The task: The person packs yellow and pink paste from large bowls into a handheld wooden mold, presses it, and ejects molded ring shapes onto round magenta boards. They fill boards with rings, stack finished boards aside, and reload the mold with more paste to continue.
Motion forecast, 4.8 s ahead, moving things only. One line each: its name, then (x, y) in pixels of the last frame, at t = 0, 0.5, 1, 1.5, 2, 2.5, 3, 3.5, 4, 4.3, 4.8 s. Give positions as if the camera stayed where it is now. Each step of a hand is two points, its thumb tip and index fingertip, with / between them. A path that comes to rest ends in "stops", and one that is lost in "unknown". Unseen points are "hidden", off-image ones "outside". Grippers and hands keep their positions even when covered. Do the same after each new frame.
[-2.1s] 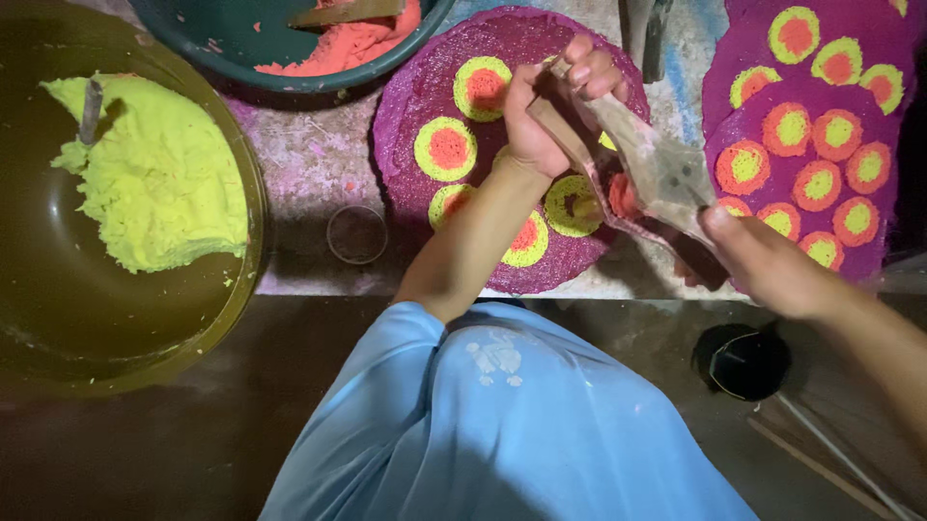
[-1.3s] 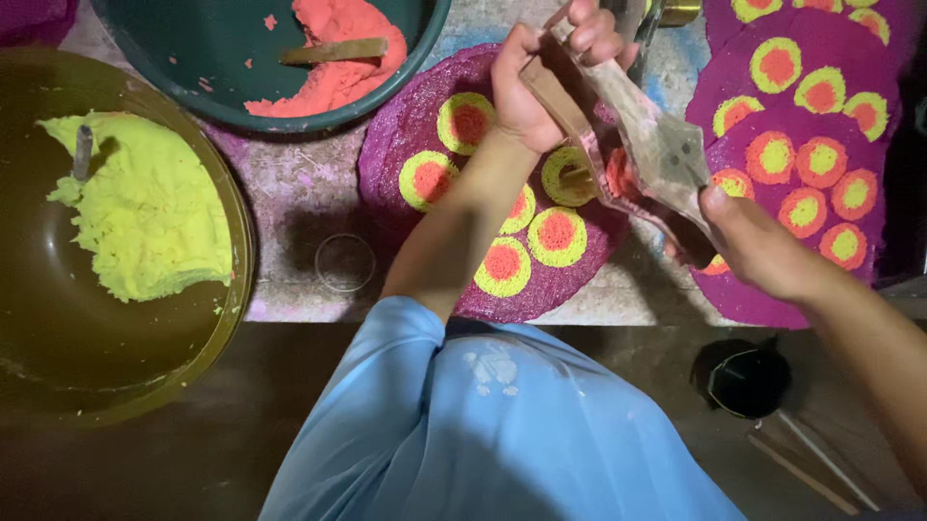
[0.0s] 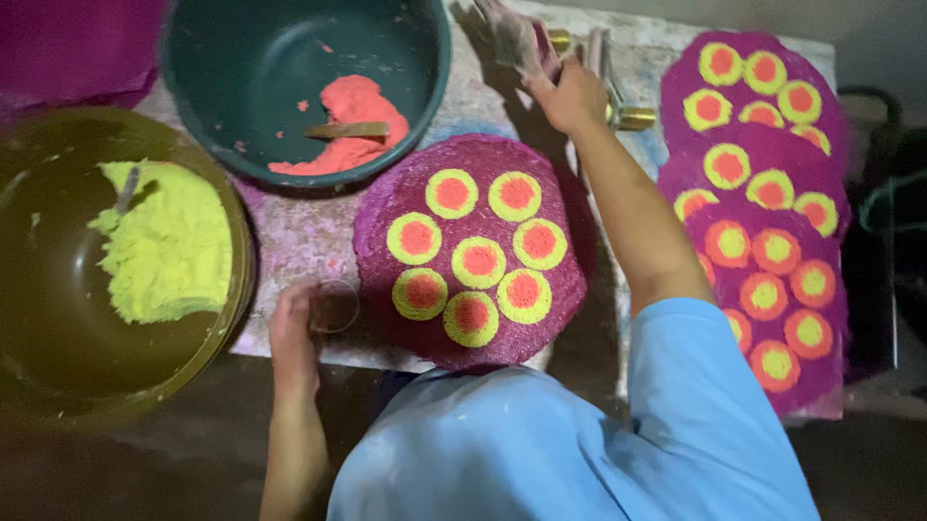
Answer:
wooden press mold with pink paste: (521, 43) (516, 68) (516, 68) (516, 68) (516, 68) (516, 68) (533, 61) (624, 118) (478, 264) (440, 247) (453, 234)
magenta sheet with eight yellow rings: (471, 249) (471, 249) (473, 264) (504, 272) (700, 335) (643, 284) stops
white plastic ring: (333, 305) (333, 305) (333, 305) (333, 305) (333, 305) (327, 299) (320, 293) (424, 273) (411, 281) (401, 287) (401, 287)
left hand: (302, 292)/(314, 278) (360, 286)/(354, 264) (384, 292)/(368, 263) (413, 274)/(411, 240) (636, 272)/(661, 237) (375, 224)/(361, 193) (294, 288)/(285, 288) (406, 264)/(398, 257) (294, 201)/(339, 200) (274, 207)/(309, 217) (301, 194)/(332, 207)
right hand: (516, 68)/(552, 54) (529, 108)/(546, 68) (562, 216)/(572, 207) (631, 233)/(636, 232) (837, 357)/(840, 356) (557, 142)/(579, 100) (488, 80)/(530, 64) (605, 207)/(589, 189) (513, 285)/(509, 320) (459, 265)/(495, 302) (463, 258)/(495, 267)

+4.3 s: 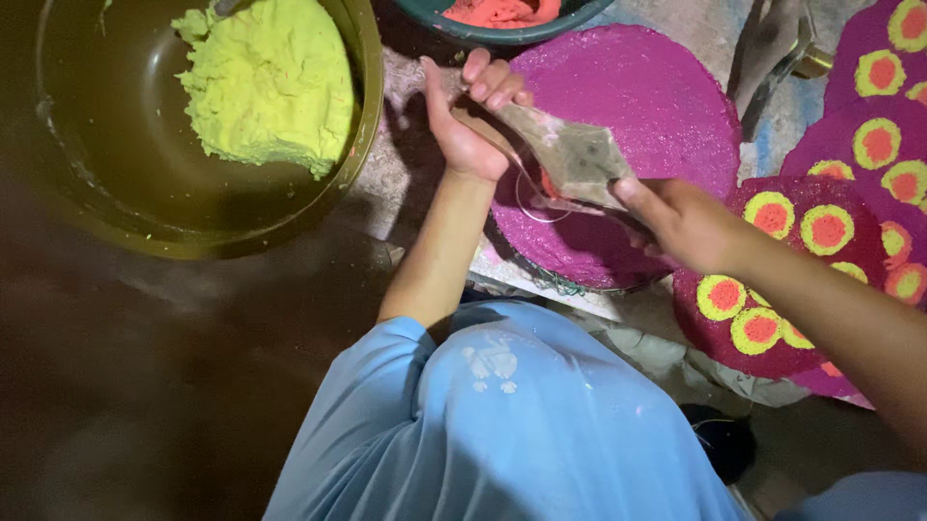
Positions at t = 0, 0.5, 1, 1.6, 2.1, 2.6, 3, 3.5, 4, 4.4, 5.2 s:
wooden press mold with pink paste: (568, 159) (586, 148) (571, 163) (794, 207) (586, 234) (421, 310) (391, 79) outside outside outside outside
white plastic ring: (543, 195) (543, 195) (543, 195) (555, 169) (543, 99) stops
left hand: (425, 58)/(466, 82) (460, 50)/(491, 76) (460, 71)/(489, 95) (545, 208)/(548, 112) (569, 246)/(602, 177) (407, 254)/(438, 242) outside/(302, 30) outside outside outside outside
right hand: (624, 184)/(633, 235) (631, 177)/(645, 197) (631, 189)/(645, 229) (825, 282)/(732, 279) (653, 300)/(674, 270) (497, 301)/(521, 268) outside outside outside (495, 1)/outside outside

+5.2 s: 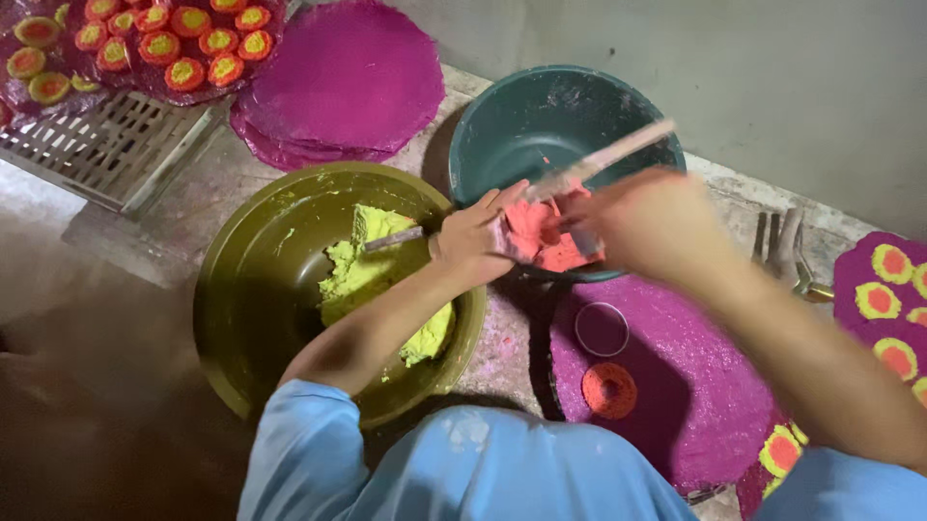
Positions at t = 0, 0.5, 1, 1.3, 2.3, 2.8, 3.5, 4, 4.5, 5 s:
wooden press mold with pink paste: (539, 210) (513, 208) (515, 221) (510, 221) (476, 150) (435, 113) (604, 368) (623, 443) (819, 428) (814, 469)
round magenta board: (663, 379) (663, 379) (663, 379) (663, 379) (663, 379) (663, 379) (663, 379) (663, 379) (657, 376) (659, 399)
flat wooden spatula: (565, 221) (552, 224) (537, 239) (526, 247) (530, 213) (555, 209) (584, 265) stops
left hand: (519, 243)/(531, 192) (508, 226)/(516, 210) (504, 241)/(514, 200) (507, 234)/(518, 196) (498, 190)/(465, 111) (458, 150)/(451, 137) (543, 403)/(553, 356) (596, 440)/(601, 398) (574, 352)/(557, 314) (578, 450)/(573, 403)
right hand: (598, 229)/(568, 221) (633, 237)/(624, 230) (605, 247)/(592, 233) (580, 266)/(571, 249) (561, 245)/(547, 232) (568, 225)/(562, 207) (689, 399)/(734, 349) outside/(767, 463) outside/(794, 484) outside

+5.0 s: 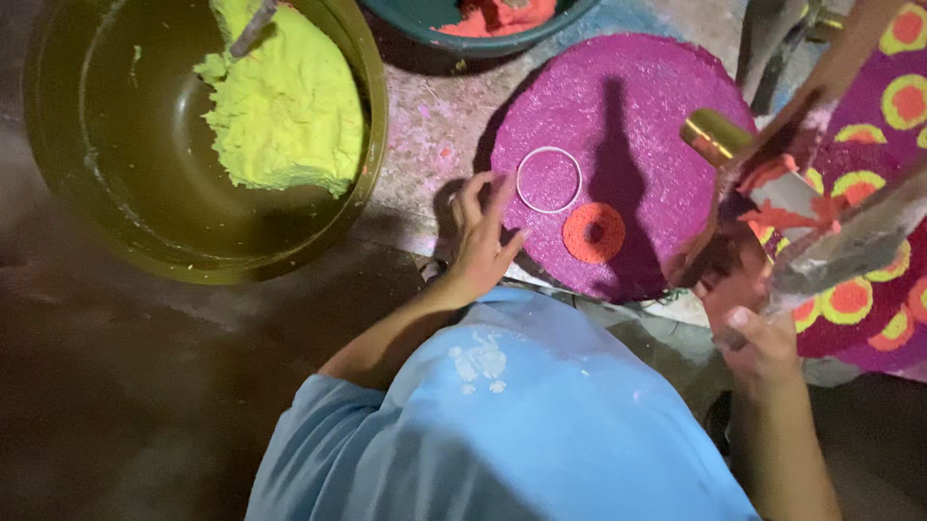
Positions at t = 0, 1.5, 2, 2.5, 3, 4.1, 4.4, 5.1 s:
wooden press mold with pink paste: (794, 203) (642, 173) (595, 167) (591, 138) (702, 199) (817, 223) (795, 204) (608, 149)
round magenta board: (623, 166) (629, 150) (629, 150) (629, 150) (629, 150) (643, 175) (635, 163) (635, 163)
left hand: (529, 236)/(517, 184) (510, 73)/(549, 26) (481, 67)/(507, 49) (486, 14)/(515, 19) (567, 109)/(600, 79) (528, 192)/(548, 148) (526, 214)/(544, 202) (476, 33)/(514, 48)
right hand: (730, 312)/(749, 268) (736, 217)/(700, 244) (664, 215)/(635, 250) (635, 192)/(617, 192) (759, 256)/(729, 253) (853, 327)/(754, 268) (828, 316)/(737, 261) (672, 182)/(662, 232)

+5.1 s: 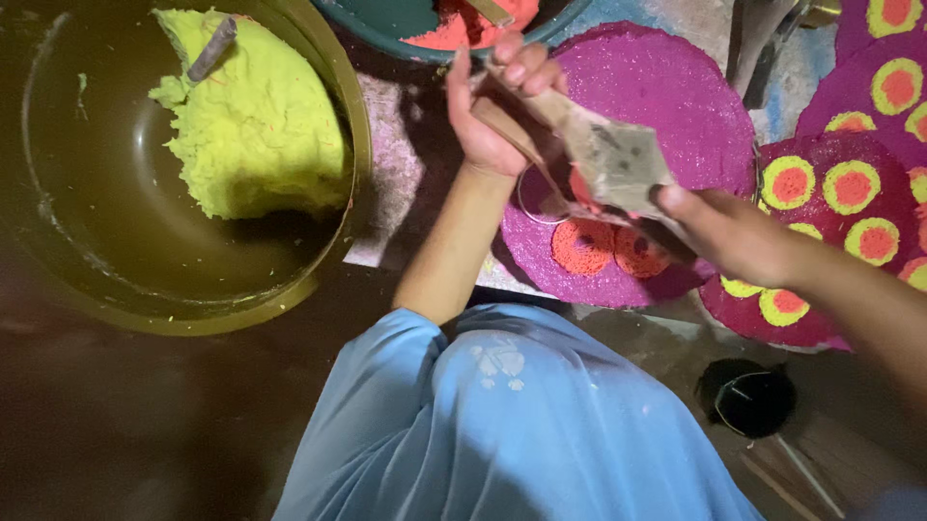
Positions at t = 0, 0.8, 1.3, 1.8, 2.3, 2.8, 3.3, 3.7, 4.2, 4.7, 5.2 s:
wooden press mold with pink paste: (601, 162) (573, 147) (667, 152) (824, 197) (818, 202) (778, 191) (743, 194) (688, 170) (766, 168) (621, 166) (604, 159)
round magenta board: (626, 162) (626, 162) (626, 162) (626, 162) (633, 185) (638, 178) stops
white plastic ring: (546, 194) (546, 194) (546, 194) (562, 177) (574, 136) (567, 153) (567, 186) (572, 192) (566, 185) stops
left hand: (458, 48)/(499, 64) (445, 35)/(476, 56) (539, 60)/(583, 54) (554, 217)/(570, 108) (529, 172)/(515, 101) (543, 160)/(552, 142) (546, 170)/(549, 133) (585, 148)/(601, 115) (536, 217)/(541, 206) (481, 41)/(527, 76) (472, 59)/(511, 93)
right hand: (667, 191)/(656, 236) (616, 185)/(611, 195) (733, 199)/(714, 214) (870, 271)/(767, 256) (851, 293)/(750, 249) (815, 278)/(721, 244) (784, 273)/(703, 248) (751, 221)/(709, 257) (830, 226)/(742, 225) (685, 182)/(673, 239) (654, 182)/(662, 199)

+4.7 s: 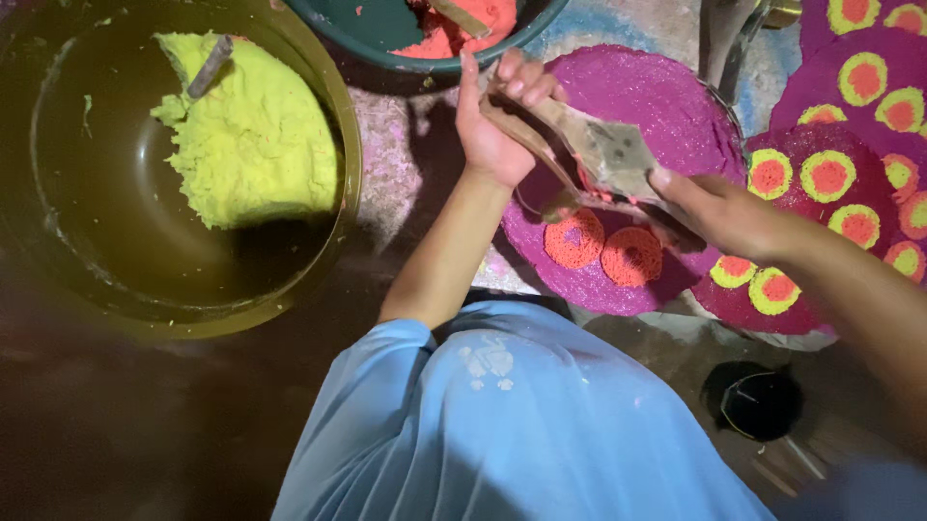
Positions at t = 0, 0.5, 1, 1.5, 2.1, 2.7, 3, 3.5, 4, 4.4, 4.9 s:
wooden press mold with pink paste: (597, 159) (581, 155) (553, 154) (788, 182) (662, 169) (411, 305) (334, 64) outside outside outside outside
white plastic ring: (545, 185) (545, 185) (545, 185) (546, 178) (562, 136) (579, 92) stops
flat wooden spatula: (459, 16) (459, 16) (459, 16) (459, 16) (459, 16) (459, 16) (459, 16) outside outside outside outside
left hand: (458, 48)/(503, 78) (453, 68)/(490, 96) (429, 61)/(466, 96) (530, 223)/(554, 129) (610, 225)/(679, 153) (353, 312)/(351, 301) (230, 106)/(287, 107) (319, 21)/(325, 12) (282, 25)/(296, 21) outside outside
right hand: (658, 172)/(653, 230) (629, 173)/(640, 192) (600, 177)/(602, 185) (818, 250)/(745, 252) (683, 263)/(706, 236) (525, 312)/(545, 273) outside outside outside outside outside

